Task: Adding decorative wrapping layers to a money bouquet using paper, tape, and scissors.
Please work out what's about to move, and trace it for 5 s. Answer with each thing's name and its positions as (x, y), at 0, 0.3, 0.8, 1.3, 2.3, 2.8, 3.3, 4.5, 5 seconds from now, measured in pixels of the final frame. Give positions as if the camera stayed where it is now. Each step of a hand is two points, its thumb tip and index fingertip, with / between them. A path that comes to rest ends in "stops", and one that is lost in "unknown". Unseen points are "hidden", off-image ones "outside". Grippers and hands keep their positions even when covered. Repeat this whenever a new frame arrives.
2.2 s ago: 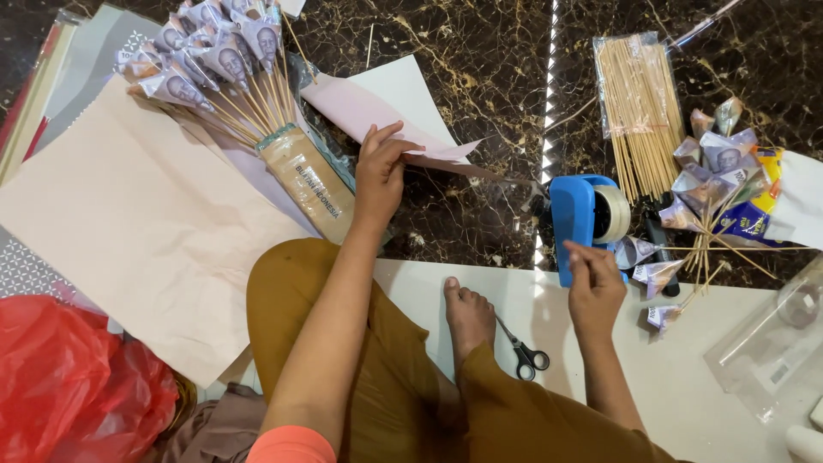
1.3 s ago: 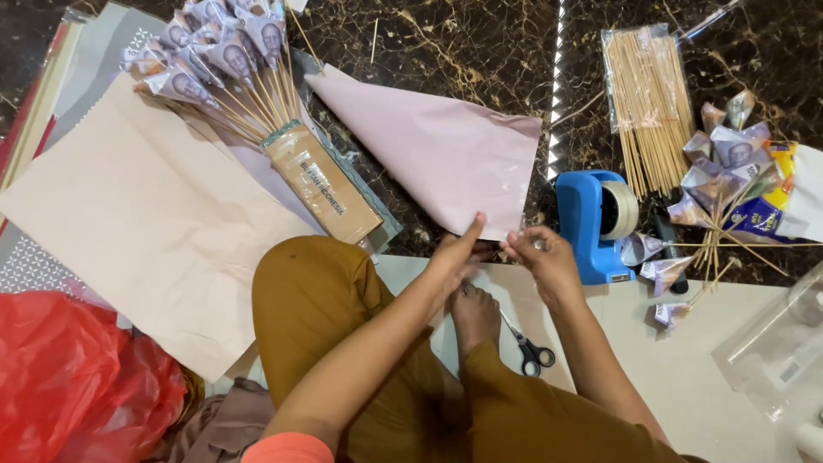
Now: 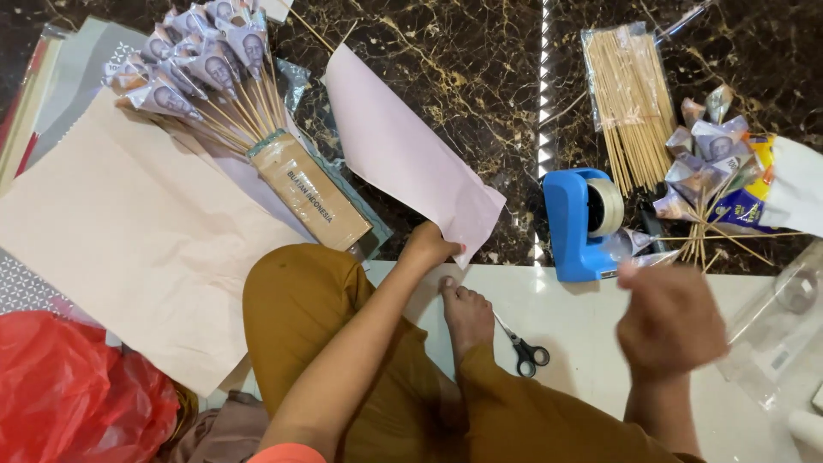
strip of clear tape: (643, 261) (573, 317) (566, 318) (562, 312) (567, 314) (570, 325) (563, 323) hidden hidden
left hand: (458, 250)/(441, 247) (453, 246)/(437, 243) (453, 245)/(436, 242) (454, 256)/(425, 263) (557, 393)/(547, 357) (565, 404)/(553, 379) (563, 410)/(548, 381) (483, 270)/(481, 248) (430, 205)/(393, 217)
right hand: (637, 272)/(624, 278) (554, 330)/(582, 330) (535, 331)/(560, 335) (543, 316)/(535, 324) (532, 335)/(586, 329) (526, 357)/(585, 338) (522, 358)/(581, 335) (545, 333)/(523, 315) (583, 409)/(586, 435)

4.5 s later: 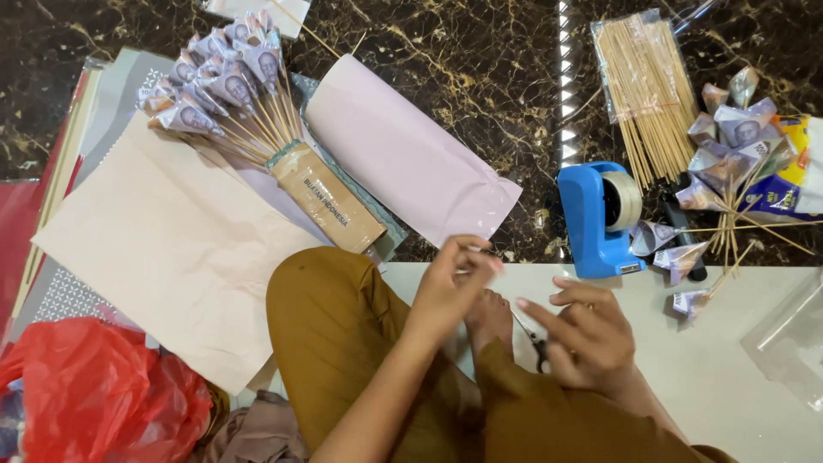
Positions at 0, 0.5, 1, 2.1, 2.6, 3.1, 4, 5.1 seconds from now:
pink and white wrapping paper sheet: (411, 154) (410, 153) (409, 147) (248, 252) (59, 307) (129, 283) (150, 256) (167, 247)
left hand: (486, 271)/(484, 249) (437, 210)/(402, 224) (437, 202)/(428, 205) (207, 327)/(196, 311) (152, 326)/(135, 278) (203, 281)/(195, 270) (264, 306)/(225, 288) (346, 164)/(283, 171)
right hand: (552, 331)/(528, 314) (600, 410)/(605, 437) unknown

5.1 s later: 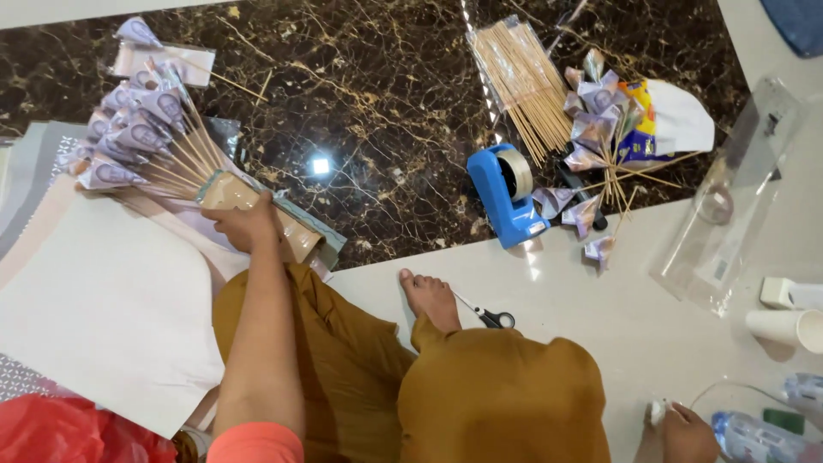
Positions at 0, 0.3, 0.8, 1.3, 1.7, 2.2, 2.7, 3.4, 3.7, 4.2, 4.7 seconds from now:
cardboard-wrapped foam bouquet base: (260, 219) (273, 204) (386, 259) (385, 261) (388, 265) (394, 268) (392, 266) (370, 267) (372, 271) (377, 290) (383, 287)
bunch of money flowers on skewers: (139, 135) (175, 67) (396, 77) (408, 93) (426, 95) (438, 97) (439, 91) (382, 66) (381, 67) (408, 68) (407, 68)
left hand: (266, 191)/(202, 210) (292, 185)/(225, 174) (418, 251)/(360, 209) (413, 252)/(367, 213) (415, 259)/(378, 214) (415, 260)/(387, 213) (409, 259)/(389, 215) (374, 250)/(372, 211) (377, 252)/(371, 213) (378, 268)/(383, 225) (385, 257)/(390, 218)
right hand: (672, 408)/(673, 408) (687, 372)/(690, 366) (444, 171)/(436, 169) (422, 180)/(424, 172) (453, 173)/(440, 167) (454, 169)/(455, 166) (474, 116)/(474, 119) (449, 140)/(448, 144) (425, 153)/(416, 160) (482, 111)/(484, 115) (449, 148)/(446, 149)

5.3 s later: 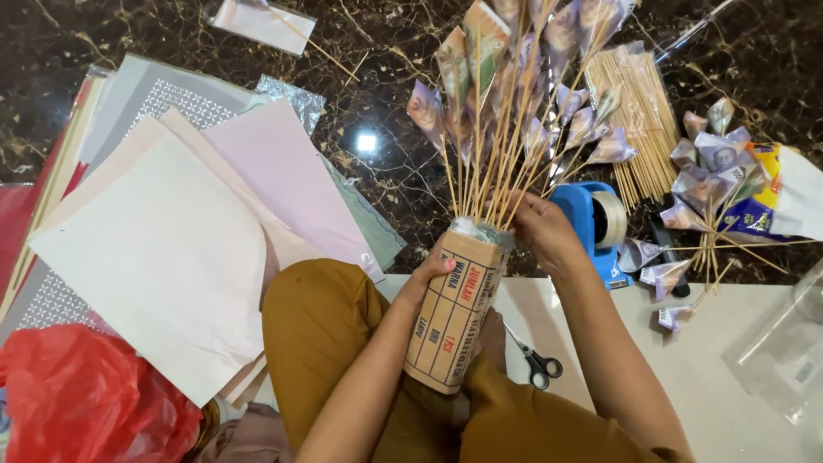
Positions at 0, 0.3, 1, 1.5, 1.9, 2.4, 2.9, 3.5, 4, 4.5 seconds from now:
cardboard-wrapped foam bouquet base: (458, 307) (463, 316) (466, 312) (472, 325) (474, 315) (473, 320) (471, 323) (471, 320) (468, 307) (466, 308)
bunch of money flowers on skewers: (517, 84) (520, 87) (534, 113) (550, 114) (546, 124) (545, 125) (544, 134) (532, 138) (528, 142) (525, 142)
left hand: (453, 265)/(464, 222) (449, 274)/(470, 244) (473, 269)/(468, 242) (492, 283)/(480, 253) (491, 279)/(476, 248) (493, 283)/(473, 254) (495, 285)/(471, 256) (486, 287)/(468, 256) (493, 270)/(455, 244) (493, 275)/(450, 245)
right hand: (517, 193)/(506, 197) (527, 189)/(528, 188) (537, 188)/(512, 202) (572, 161)/(567, 166) (533, 198)/(531, 198) (578, 186)/(579, 188) (556, 169)/(556, 166) (611, 104)/(608, 118) (520, 205)/(514, 201) (499, 208)/(508, 206)

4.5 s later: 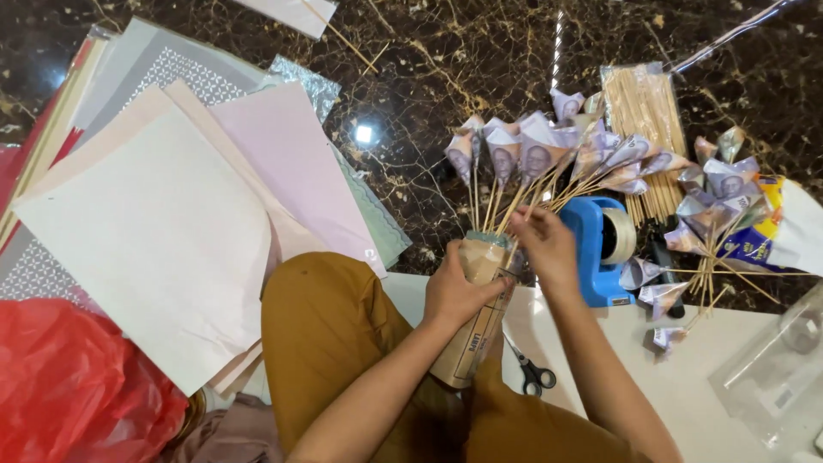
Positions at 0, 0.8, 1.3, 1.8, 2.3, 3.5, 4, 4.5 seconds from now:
cardboard-wrapped foam bouquet base: (476, 311) (477, 318) (477, 322) (485, 326) (490, 322) (493, 321) (506, 270) (450, 271)
bunch of money flowers on skewers: (550, 148) (559, 148) (559, 156) (572, 147) stops
left hand: (508, 280)/(463, 246) (508, 291)/(464, 255) (511, 296)/(470, 255) (519, 309)/(478, 265) (529, 312)/(485, 262) (529, 323)/(495, 268) (523, 306)/(476, 229) (423, 222)/(421, 198)
right hand: (517, 213)/(525, 211) (616, 160)/(618, 165) (503, 222)/(505, 215) (598, 163)/(614, 162) (508, 221)/(506, 225) (601, 181)/(602, 181) (562, 237)/(534, 237) (506, 296)/(502, 277)

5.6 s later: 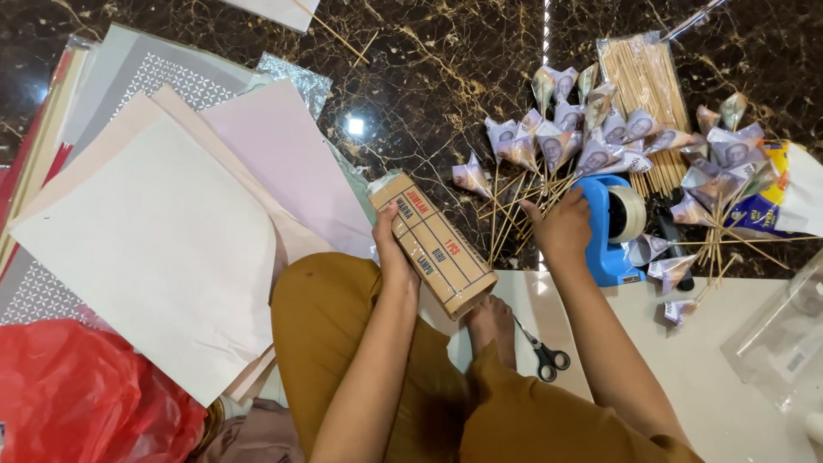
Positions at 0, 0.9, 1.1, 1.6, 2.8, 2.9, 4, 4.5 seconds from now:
cardboard-wrapped foam bouquet base: (432, 244) (436, 247) (437, 249) (436, 249) (437, 249) (437, 247) (437, 251) (452, 247)
bunch of money flowers on skewers: (572, 135) (574, 130) (575, 127) (558, 107) (537, 118) (536, 118) (810, 151) (797, 161)
left hand: (391, 201)/(392, 208) (397, 202)/(394, 212) (398, 203)/(393, 213) (397, 201)/(392, 214) (400, 203)/(403, 212) (400, 203)/(403, 212) (405, 202)/(410, 209) (425, 204)/(429, 206)
right hand: (521, 204)/(576, 195) (508, 178)/(576, 168) (513, 165)/(578, 161) (538, 179)/(583, 143) (524, 195)/(544, 191) (527, 197)/(542, 193) (724, 252)/(726, 247) (744, 235)/(755, 234)

